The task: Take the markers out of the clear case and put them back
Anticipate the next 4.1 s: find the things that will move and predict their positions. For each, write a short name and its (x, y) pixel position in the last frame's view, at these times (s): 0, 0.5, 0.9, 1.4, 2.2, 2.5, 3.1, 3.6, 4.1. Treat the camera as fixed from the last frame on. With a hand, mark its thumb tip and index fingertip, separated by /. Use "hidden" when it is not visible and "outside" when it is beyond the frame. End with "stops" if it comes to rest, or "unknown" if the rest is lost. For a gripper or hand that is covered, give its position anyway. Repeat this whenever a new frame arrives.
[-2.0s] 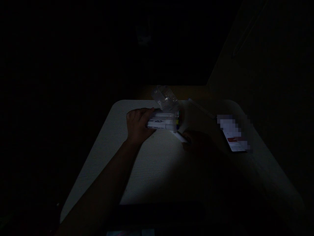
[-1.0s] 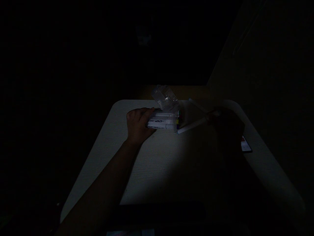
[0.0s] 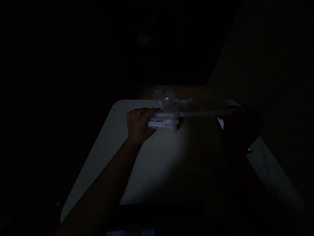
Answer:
white marker with blue cap: (202, 113) (190, 115) (178, 116) (172, 115) (165, 115) (165, 115) hidden hidden hidden
white marker with dark cap: (198, 106) (198, 106) (198, 106) (198, 106) (198, 106) (198, 106) (198, 106) (204, 112) (199, 112)
right hand: (232, 110)/(237, 104) (209, 116)/(209, 110) (202, 120)/(196, 112) (194, 127)/(190, 110) (186, 130)/(179, 112) (186, 129)/(181, 111) (204, 124)/(210, 113) (209, 121)/(210, 119) (211, 117)/(210, 113)

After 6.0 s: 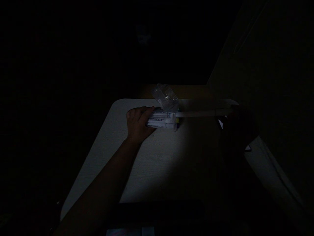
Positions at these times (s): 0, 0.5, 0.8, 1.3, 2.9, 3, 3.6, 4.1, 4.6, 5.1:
clear plastic marker case with hinged lid: (162, 118) (163, 118) (163, 119) (163, 119) hidden hidden (166, 113) (165, 113) (165, 110) (165, 110)
white marker with dark cap: (201, 113) (183, 116) (174, 116) (167, 116) hidden hidden hidden hidden hidden hidden
right hand: (228, 112)/(224, 107) (201, 120)/(200, 115) (195, 125)/(189, 116) (183, 133)/(180, 114) (188, 126)/(187, 111) (188, 126)/(188, 110) (188, 95)/(187, 80) (177, 88)/(174, 80) (173, 83)/(179, 68) (178, 89)/(177, 64)

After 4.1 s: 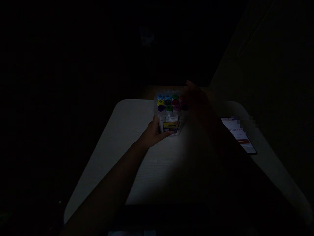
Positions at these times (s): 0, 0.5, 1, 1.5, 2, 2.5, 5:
right hand: (183, 90)/(180, 82) (181, 85)/(186, 70) (188, 91)/(186, 67) (178, 116)/(170, 97) (169, 118)/(164, 100) (170, 120)/(165, 102) unknown

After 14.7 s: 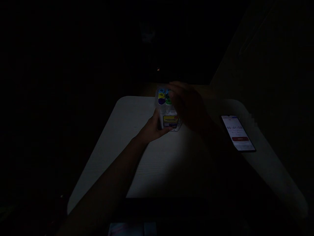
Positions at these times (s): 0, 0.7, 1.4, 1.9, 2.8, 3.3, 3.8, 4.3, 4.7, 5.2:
clear plastic marker case with hinged lid: (169, 110) (173, 108) (173, 116) (173, 117) stops
left hand: (173, 130)/(166, 108) (172, 129)/(166, 106) (168, 126)/(164, 108) (156, 113)/(161, 110) stops
right hand: (166, 94)/(160, 92) (188, 94)/(177, 85) (187, 109)/(184, 106) (184, 113)/(182, 110) (187, 113)/(186, 110) (188, 113)/(185, 112) unknown

